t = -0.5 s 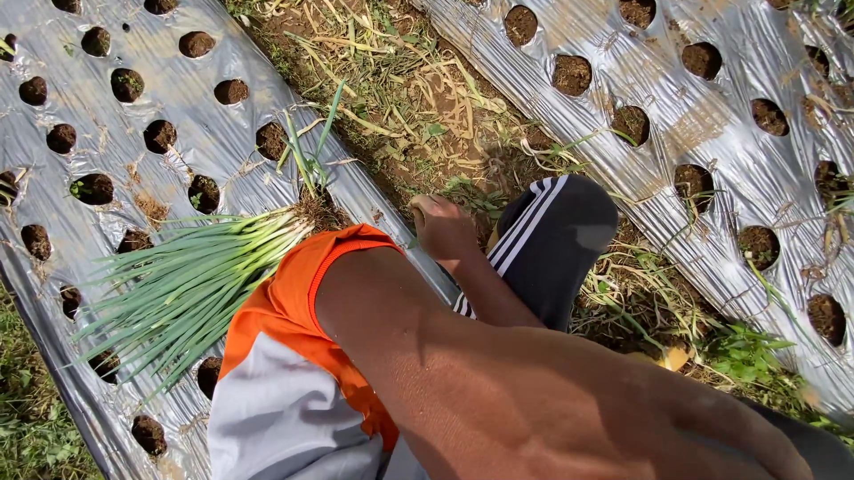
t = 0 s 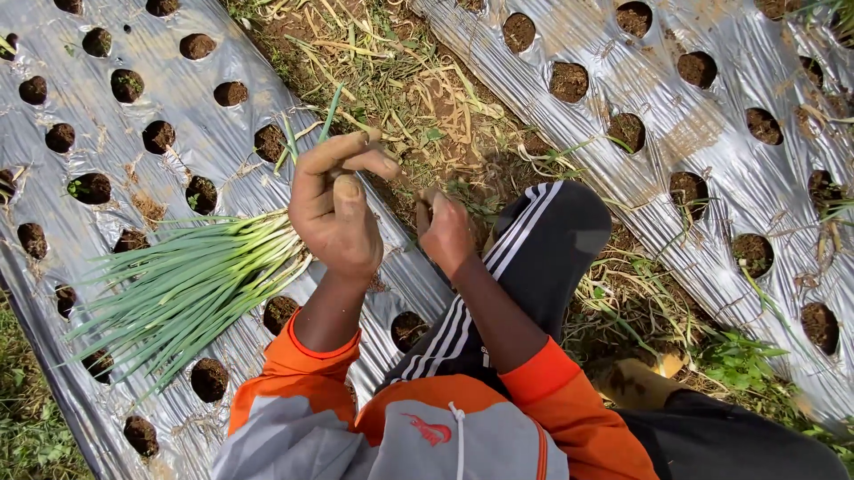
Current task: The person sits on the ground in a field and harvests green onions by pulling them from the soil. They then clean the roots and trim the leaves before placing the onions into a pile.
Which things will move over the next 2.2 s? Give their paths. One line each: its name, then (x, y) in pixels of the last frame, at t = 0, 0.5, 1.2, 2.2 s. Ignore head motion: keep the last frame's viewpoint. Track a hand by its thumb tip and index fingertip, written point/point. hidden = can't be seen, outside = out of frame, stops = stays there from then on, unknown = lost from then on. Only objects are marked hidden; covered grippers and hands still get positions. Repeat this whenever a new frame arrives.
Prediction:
left hand: (352, 182)/(369, 155) (304, 237)/(282, 245) (285, 267)/(268, 305) (272, 262)/(273, 282)

